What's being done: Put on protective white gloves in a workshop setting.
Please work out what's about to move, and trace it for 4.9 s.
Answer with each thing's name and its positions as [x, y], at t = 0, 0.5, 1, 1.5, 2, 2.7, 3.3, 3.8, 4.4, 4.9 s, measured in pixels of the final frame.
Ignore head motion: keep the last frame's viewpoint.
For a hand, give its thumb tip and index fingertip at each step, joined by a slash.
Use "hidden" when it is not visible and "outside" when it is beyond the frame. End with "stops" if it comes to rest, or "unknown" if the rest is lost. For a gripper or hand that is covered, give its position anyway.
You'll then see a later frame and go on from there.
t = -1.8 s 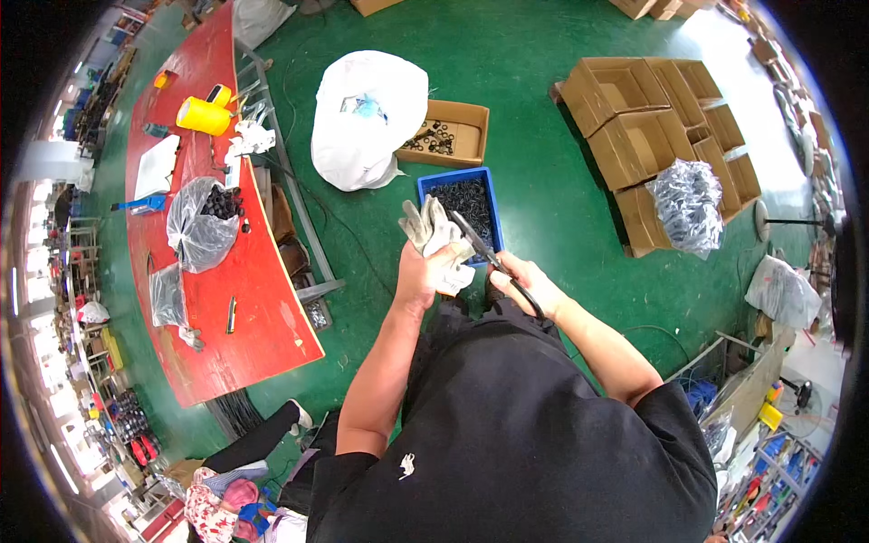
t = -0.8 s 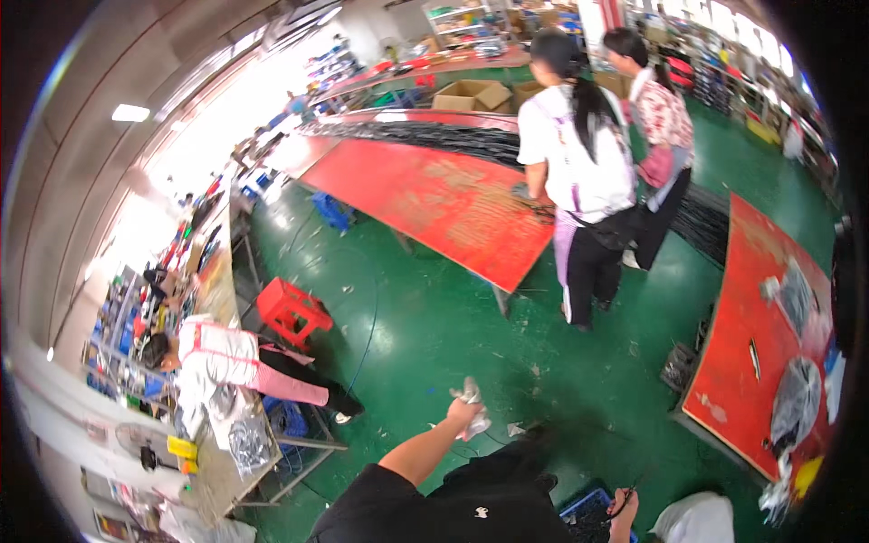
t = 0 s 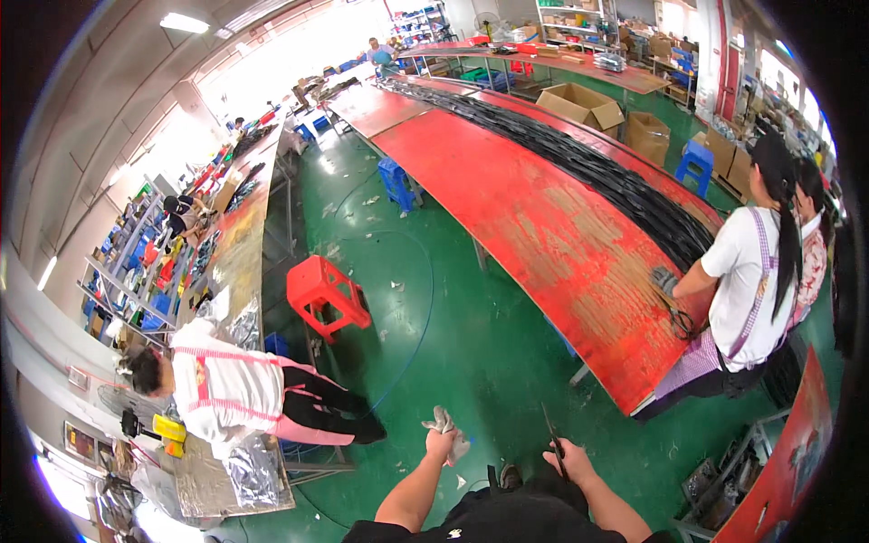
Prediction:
black-handled scissors: [557, 445] [535, 332] [488, 255] [499, 266] [500, 259] [503, 257] [493, 256] [497, 261] [495, 259] [486, 260]
white work glove: [445, 432] [425, 393] [412, 324] [401, 267] [411, 286] [420, 276] [412, 288] [420, 276] [418, 288] [417, 287]
left hand: [456, 429]/[452, 428] [434, 384]/[427, 391] [419, 320]/[419, 319] [409, 261]/[409, 262] [418, 283]/[420, 282] [429, 275]/[428, 275] [421, 287]/[420, 285] [429, 274]/[429, 273] [426, 286]/[426, 284] [426, 284]/[426, 283]
right hand: [546, 456]/[557, 445] [529, 341]/[536, 337] [480, 259]/[488, 259] [488, 265]/[499, 271] [490, 258]/[499, 263] [493, 255]/[502, 259] [483, 254]/[493, 259] [487, 260]/[496, 268] [485, 258]/[495, 266] [475, 260]/[486, 267]

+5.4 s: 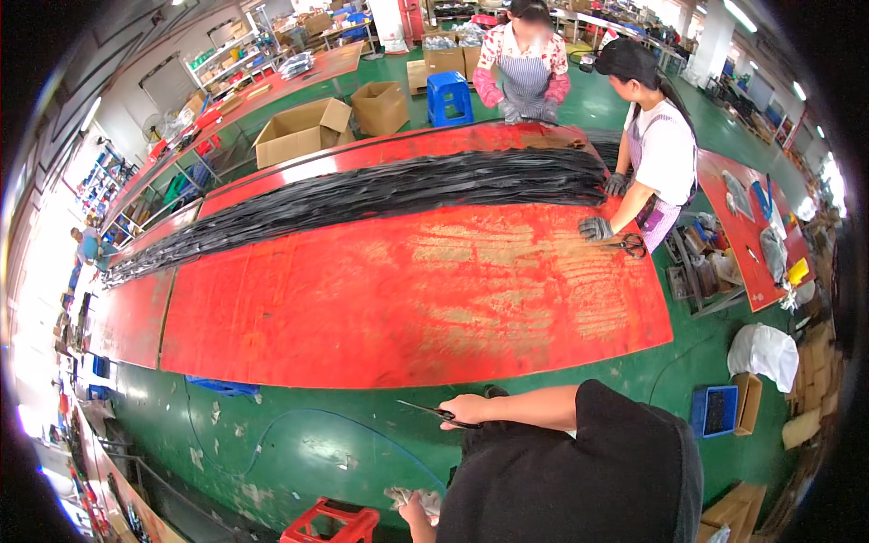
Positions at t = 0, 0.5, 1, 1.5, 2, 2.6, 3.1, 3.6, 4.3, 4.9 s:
black-handled scissors: [441, 414] [392, 409] [297, 404] [241, 424] [184, 454] [157, 462] [177, 531] outside outside hidden
white work glove: [414, 501] [388, 496] [326, 497] [290, 496] [274, 518] [232, 527] outside outside [222, 522] [250, 495]
left hand: [417, 492]/[411, 489] [394, 490]/[389, 484] [326, 491]/[326, 488] [290, 488]/[292, 491] [269, 512]/[273, 514] [228, 523]/[230, 525] outside outside [221, 525]/[230, 525] [247, 501]/[257, 499]
right hand: [442, 429]/[447, 417] [397, 425]/[400, 412] [305, 425]/[309, 414] [263, 434]/[262, 419] [203, 454]/[206, 449] [173, 465]/[175, 461] [191, 528]/[190, 528] outside outside [253, 515]/[256, 509]

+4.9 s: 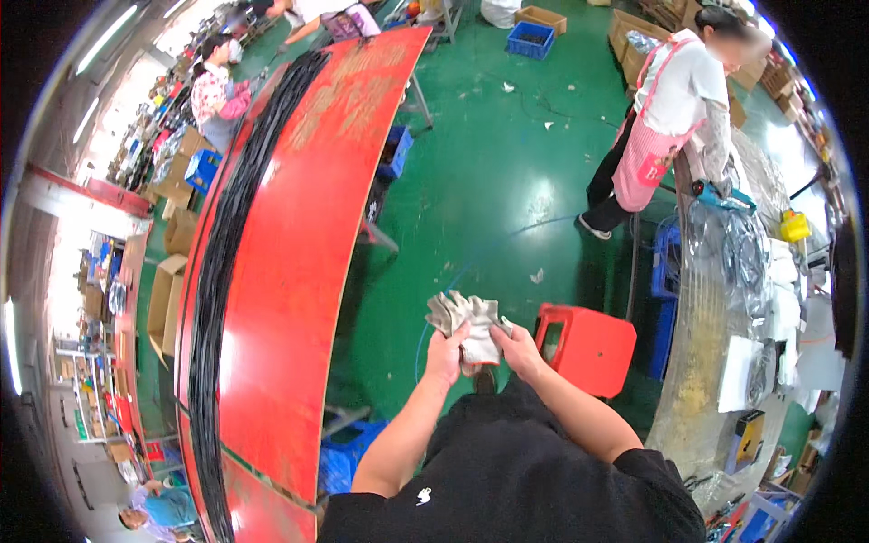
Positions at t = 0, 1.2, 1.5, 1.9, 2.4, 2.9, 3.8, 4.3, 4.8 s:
white work glove: [459, 318] [449, 90] [431, 52] [426, 46] [404, 55] [386, 62] [385, 70] stops
white work glove: [483, 341] [490, 73] [476, 46] [443, 31] [418, 44] [405, 45] [396, 48] stops
left hand: [467, 323]/[467, 312] [445, 83]/[447, 85] [428, 47]/[428, 49] [418, 44]/[418, 45] [396, 54]/[397, 56] [378, 63]/[380, 64] [377, 71]/[380, 72] stops
right hand: [493, 328]/[485, 324] [496, 71]/[493, 70] [478, 45]/[474, 45] [447, 28]/[444, 31] [422, 39]/[419, 44] [407, 41]/[407, 45] [397, 43]/[397, 47] stops

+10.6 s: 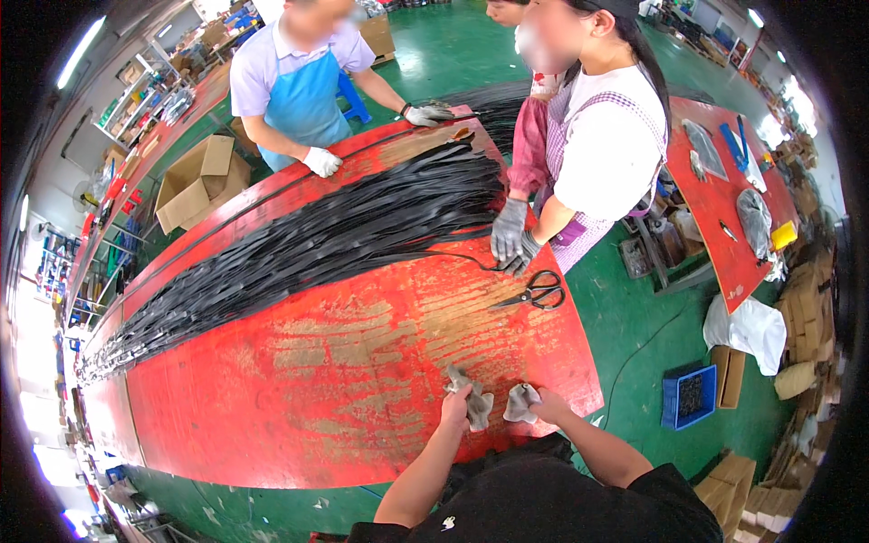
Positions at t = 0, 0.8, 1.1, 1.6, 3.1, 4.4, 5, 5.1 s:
white work glove: [472, 399] [475, 380] [483, 395] [486, 422] [482, 447] [485, 459] stops
white work glove: [521, 403] [506, 392] hidden hidden hidden hidden hidden hidden
left hand: [468, 384]/[470, 383] [476, 382]/[482, 370] [483, 391]/[484, 381] [465, 409]/[467, 408] [475, 441]/[476, 437] [476, 459]/[476, 456] stops
right hand: [532, 407]/[536, 399] [518, 387]/[511, 384] [501, 409]/[509, 409] [509, 432]/[510, 441] [493, 452]/[489, 455] [491, 465]/[487, 465] stops

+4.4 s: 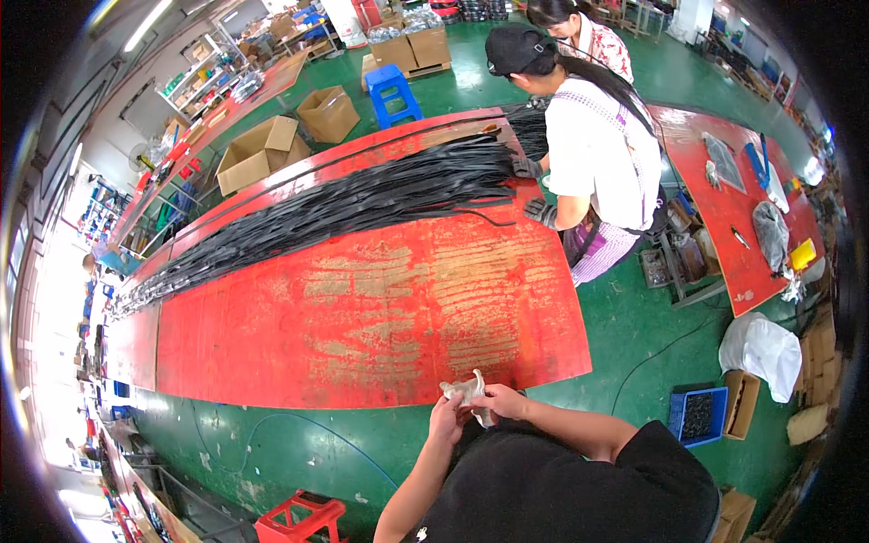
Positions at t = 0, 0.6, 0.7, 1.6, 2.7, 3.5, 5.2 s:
white work glove: [467, 395] [466, 394] [464, 393] [447, 402] [289, 455] [204, 442] [207, 418]
left hand: [458, 393]/[460, 391] [460, 393]/[461, 389] [457, 392]/[459, 389] [443, 406]/[444, 401] [286, 456]/[287, 453] [204, 446]/[205, 444] [202, 420]/[206, 418]
right hand: [472, 402]/[468, 404] [474, 401]/[472, 404] [473, 400]/[469, 402] [462, 413]/[462, 418] [289, 456]/[295, 458] [201, 444]/[208, 446] [207, 421]/[210, 420]

